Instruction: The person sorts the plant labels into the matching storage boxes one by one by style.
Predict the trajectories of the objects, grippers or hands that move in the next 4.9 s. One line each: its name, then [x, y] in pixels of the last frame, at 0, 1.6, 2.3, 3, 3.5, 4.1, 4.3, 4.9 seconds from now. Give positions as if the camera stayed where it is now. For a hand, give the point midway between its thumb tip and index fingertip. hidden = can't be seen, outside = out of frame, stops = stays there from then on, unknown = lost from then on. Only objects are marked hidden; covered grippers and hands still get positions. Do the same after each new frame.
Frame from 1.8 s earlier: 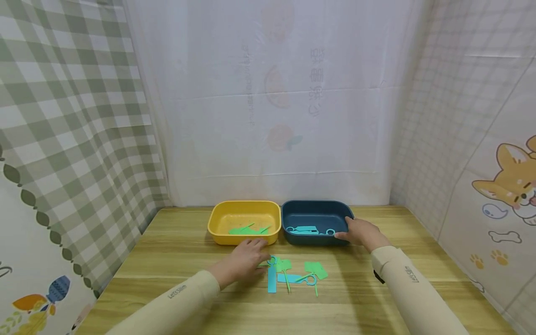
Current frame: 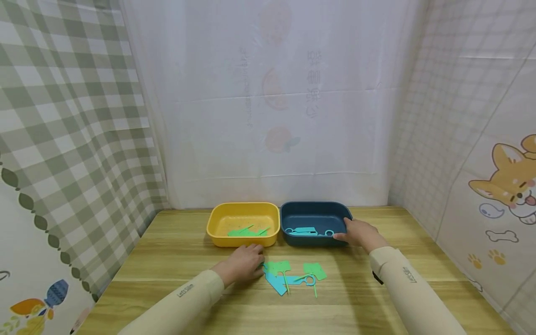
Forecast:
blue plant label with ring: [276, 282] [278, 262] [284, 246] [290, 231] [299, 229] [304, 229] [303, 230] hidden
left hand: [266, 271] [265, 256] [271, 243] [280, 232] [288, 231] [295, 230] [294, 228] [286, 235]

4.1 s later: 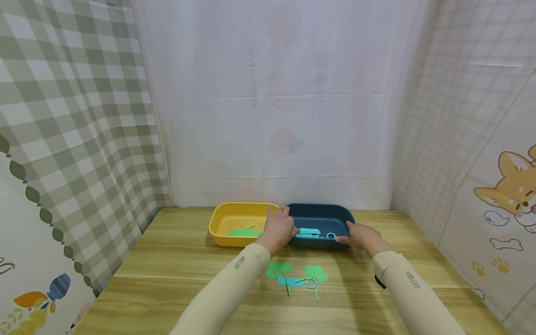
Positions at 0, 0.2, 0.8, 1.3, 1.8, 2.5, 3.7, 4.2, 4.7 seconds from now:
green T-shaped plant label: [271, 270] [271, 270] [271, 270] [271, 270] [271, 270] [271, 270] [266, 270] [265, 260] [264, 250]
left hand: [298, 231] [296, 229] [288, 236] [280, 248] [273, 264] [262, 280] [260, 274] [259, 265] [258, 254]

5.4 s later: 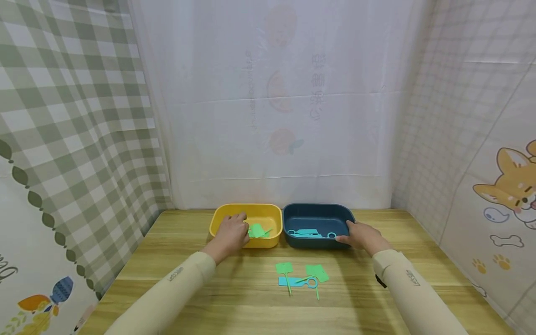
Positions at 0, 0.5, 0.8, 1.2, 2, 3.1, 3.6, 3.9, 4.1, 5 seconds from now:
green T-shaped plant label: [255, 230] [247, 223] [247, 221] [250, 224] hidden hidden hidden hidden hidden hidden
left hand: [248, 236] [241, 226] [242, 224] [247, 225] [259, 233] [292, 277] [291, 278] [277, 274] [269, 273] [269, 265]

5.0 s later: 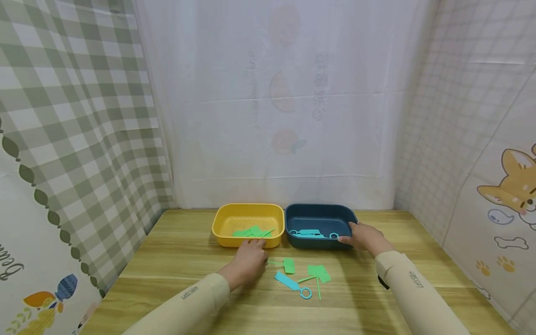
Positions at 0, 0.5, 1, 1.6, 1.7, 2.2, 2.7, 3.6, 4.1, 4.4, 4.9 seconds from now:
green T-shaped plant label: [284, 266] [285, 258] [279, 246] [270, 233] [267, 232] [256, 227] [255, 231] hidden hidden hidden hidden
left hand: [271, 265] [271, 258] [265, 249] [256, 238] [253, 236] [244, 232] [244, 229] [256, 234] [271, 245] [280, 256] [285, 273]

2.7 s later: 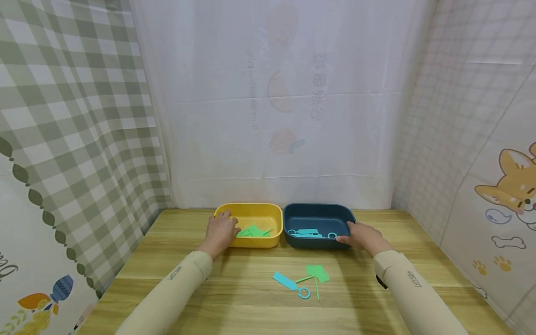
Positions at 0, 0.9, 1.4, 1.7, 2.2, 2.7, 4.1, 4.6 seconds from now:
left hand: [243, 229] [254, 234] [270, 245] [278, 256] [283, 274] [279, 282] stops

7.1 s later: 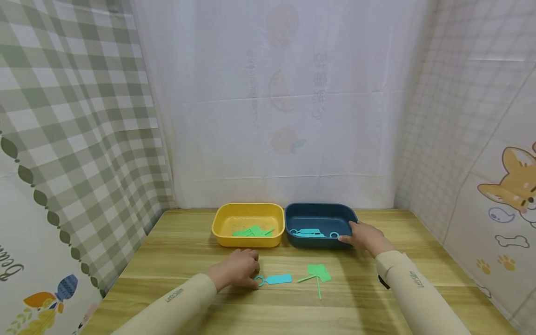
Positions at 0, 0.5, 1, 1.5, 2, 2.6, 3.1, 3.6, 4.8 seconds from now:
blue plant label with ring: [276, 279] [276, 279] [277, 280] [276, 278] [284, 265] [294, 241] [300, 228] [307, 221] [309, 232]
left hand: [261, 286] [264, 284] [264, 282] [264, 277] [271, 264] [284, 242] [289, 230] [296, 224] [305, 255]

